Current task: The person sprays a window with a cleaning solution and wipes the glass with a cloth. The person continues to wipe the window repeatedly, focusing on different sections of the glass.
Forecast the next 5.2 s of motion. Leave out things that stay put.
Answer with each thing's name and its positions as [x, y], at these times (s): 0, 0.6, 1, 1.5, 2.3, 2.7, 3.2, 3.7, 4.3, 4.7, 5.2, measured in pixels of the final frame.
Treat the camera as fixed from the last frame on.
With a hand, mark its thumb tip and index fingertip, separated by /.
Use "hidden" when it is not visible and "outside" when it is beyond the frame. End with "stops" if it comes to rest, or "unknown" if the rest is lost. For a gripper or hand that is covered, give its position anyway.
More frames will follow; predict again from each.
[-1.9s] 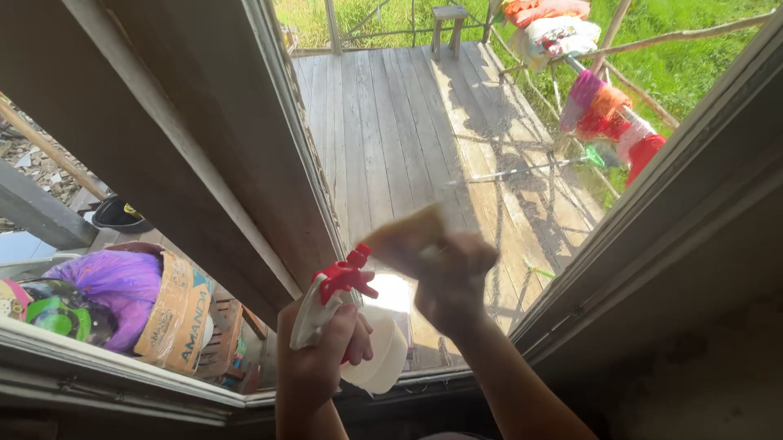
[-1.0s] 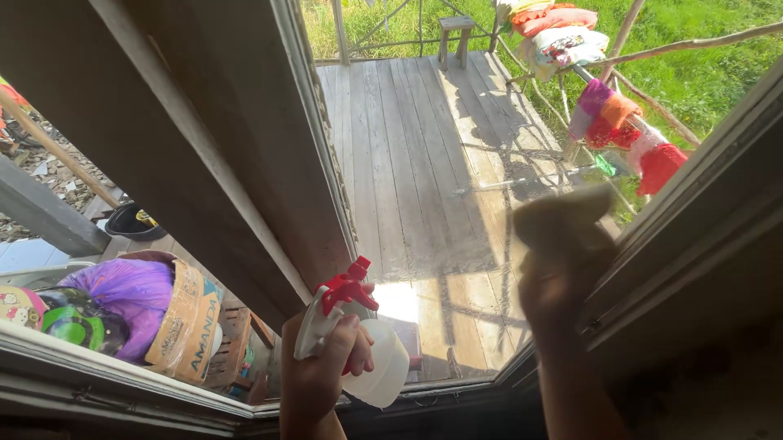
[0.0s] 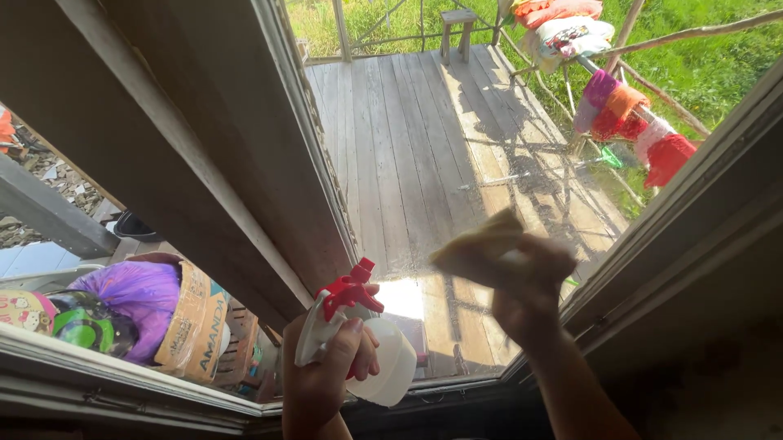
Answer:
white spray bottle with red nozzle: [365, 340] [361, 330] [377, 327] [377, 325] [367, 331] [362, 328] [372, 321] [351, 326] [339, 333] [352, 335] [358, 329]
pale yellow cloth: [482, 252] [444, 246] [622, 188] [492, 232] [591, 157] [522, 206] [439, 242] [589, 118] [516, 235] [480, 216] [583, 200]
left hand: [350, 328]/[373, 292] [347, 320]/[367, 284] [372, 319]/[401, 299] [374, 318]/[400, 287] [361, 322]/[385, 294] [356, 316]/[380, 302] [372, 316]/[397, 300] [343, 321]/[365, 291] [330, 328]/[353, 290] [342, 326]/[365, 323] [350, 319]/[373, 295]
right hand: [493, 252]/[468, 263] [447, 240]/[436, 254] [584, 226]/[643, 172] [505, 224]/[475, 234] [549, 212]/[582, 155] [541, 216]/[534, 243] [431, 251]/[427, 248] [533, 180]/[595, 119] [516, 240]/[523, 255] [469, 233]/[474, 219] [541, 221]/[600, 180]

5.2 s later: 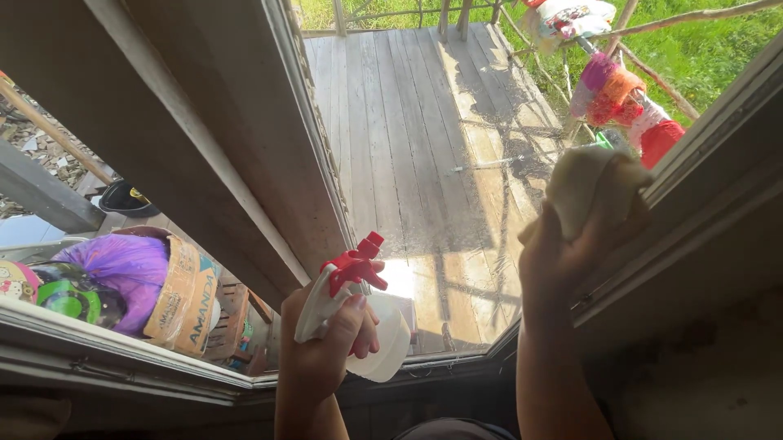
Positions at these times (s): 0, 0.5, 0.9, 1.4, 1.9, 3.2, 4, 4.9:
pale yellow cloth: [593, 188] [510, 236] [468, 217] [581, 187] [469, 269] [443, 219] [409, 275] [455, 249]
left hand: [355, 302]/[378, 279] [351, 300]/[375, 274] [355, 298]/[377, 291] [359, 303]/[378, 274] [356, 302]/[377, 275] [360, 300]/[382, 275] [356, 297]/[376, 276] [372, 283]/[384, 301]
right hand: [548, 209]/[614, 168] [499, 234]/[483, 237] [465, 224]/[487, 232] [537, 214]/[587, 180] [442, 266]/[438, 276] [430, 220]/[419, 232] [407, 282]/[388, 279] [447, 246]/[428, 260]

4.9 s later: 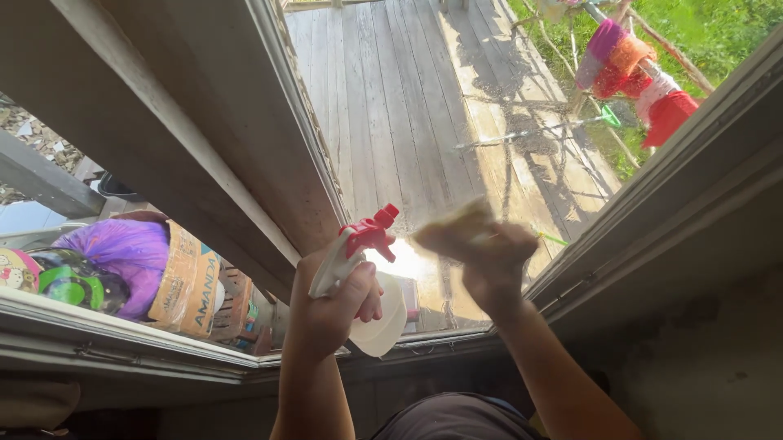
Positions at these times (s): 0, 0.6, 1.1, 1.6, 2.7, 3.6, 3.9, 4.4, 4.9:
pale yellow cloth: [455, 231] [457, 240] [437, 225] [566, 139] [445, 242] [480, 226] [561, 127] [472, 215] [417, 209]
left hand: [369, 269]/[382, 286] [361, 277]/[388, 254] [361, 278]/[385, 257] [361, 283]/[385, 264] [364, 281]/[387, 255] [362, 273]/[383, 267] [359, 277]/[382, 266] [356, 275]/[382, 257] [353, 279]/[379, 265]
right hand: [447, 228]/[427, 243] [447, 233]/[449, 238] [434, 213]/[453, 234] [554, 175]/[583, 147] [417, 254]/[445, 234] [503, 222]/[491, 217] [538, 126]/[554, 109] [448, 214]/[450, 225] [415, 194]/[429, 207]

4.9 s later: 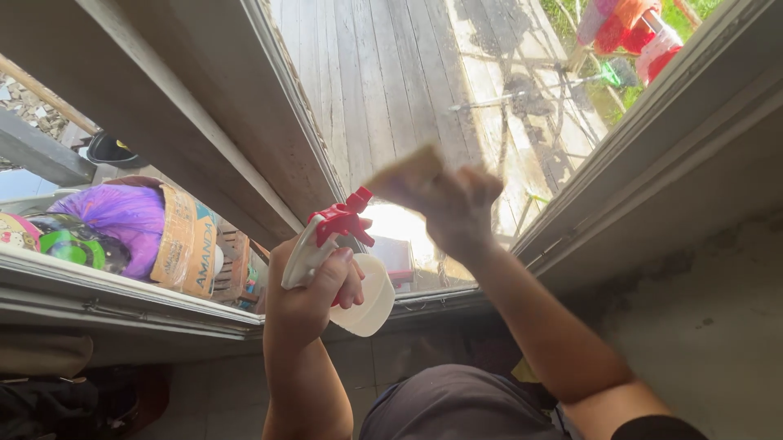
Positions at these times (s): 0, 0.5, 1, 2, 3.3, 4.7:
white spray bottle with red nozzle: [345, 265] [342, 266] [354, 266] [320, 245] [338, 251] [345, 255]
pale yellow cloth: [409, 178] [541, 103] [534, 146] [522, 78] [568, 94] [618, 57]
left hand: [339, 253]/[367, 238] [339, 255]/[363, 234] [358, 258]/[364, 274] [310, 242]/[334, 212] [331, 237]/[351, 221] [340, 252]/[364, 243]
right hand: [406, 162]/[421, 176] [526, 130]/[542, 92] [525, 168]/[550, 152] [508, 110]/[524, 96] [552, 80]/[559, 66] [566, 116]/[634, 52]

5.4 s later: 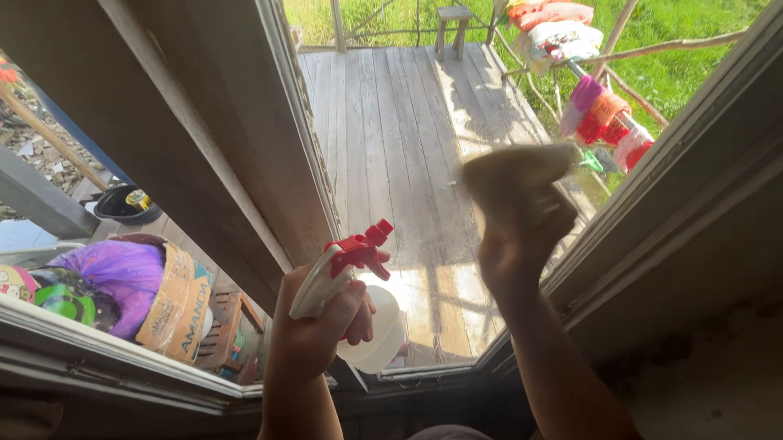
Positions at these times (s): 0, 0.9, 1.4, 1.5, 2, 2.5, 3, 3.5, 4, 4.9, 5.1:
pale yellow cloth: [516, 176] [566, 149] [514, 180] [496, 189] [456, 196] [480, 195] [471, 192] [561, 157] [554, 186] [499, 210] [491, 233]
left hand: [352, 293]/[376, 266] [348, 287]/[370, 267] [344, 296]/[369, 270] [345, 295]/[368, 277] [351, 297]/[379, 273] [355, 294]/[385, 269] [362, 293]/[388, 271] [371, 295]/[397, 285] [363, 294]/[391, 268] stops
right hand: [504, 200]/[509, 191] [553, 182]/[569, 149] [510, 222]/[505, 181] [500, 220]/[479, 189] [476, 214]/[477, 236] [479, 202]/[462, 204] [477, 200]/[456, 197] [551, 169]/[547, 149] [550, 217]/[565, 182] [498, 228]/[496, 212] [496, 227]/[469, 221]

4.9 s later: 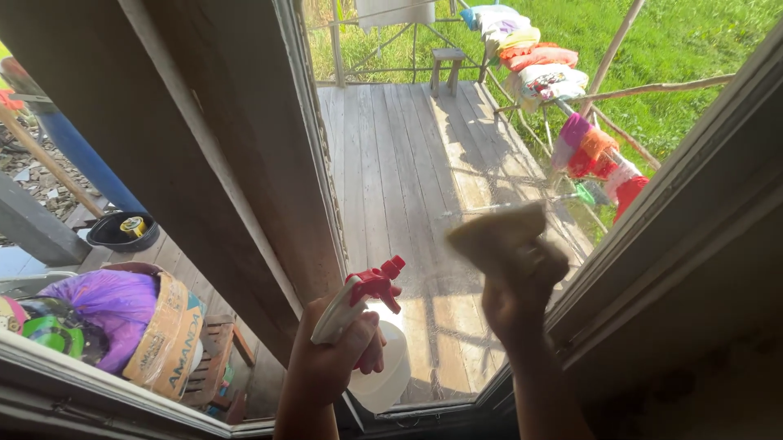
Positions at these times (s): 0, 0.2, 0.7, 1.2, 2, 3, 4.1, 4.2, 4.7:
pale yellow cloth: [499, 238] [492, 261] [468, 265] [466, 253] [500, 260] [513, 180] [545, 224] [595, 179] [474, 246]
left hand: [367, 325]/[393, 301] [366, 321]/[391, 298] [358, 325]/[377, 320] [357, 329]/[379, 308] [362, 321]/[382, 312] [373, 331]/[399, 308] [361, 312]/[382, 288] [360, 312]/[382, 292] [358, 310]/[379, 281]
right hand: [498, 256]/[497, 241] [496, 255]/[471, 250] [476, 273]/[459, 260] [466, 250]/[451, 251] [489, 253]/[463, 260] [495, 196]/[494, 193] [528, 220]/[509, 214] [582, 190]/[599, 161] [488, 247]/[475, 258]

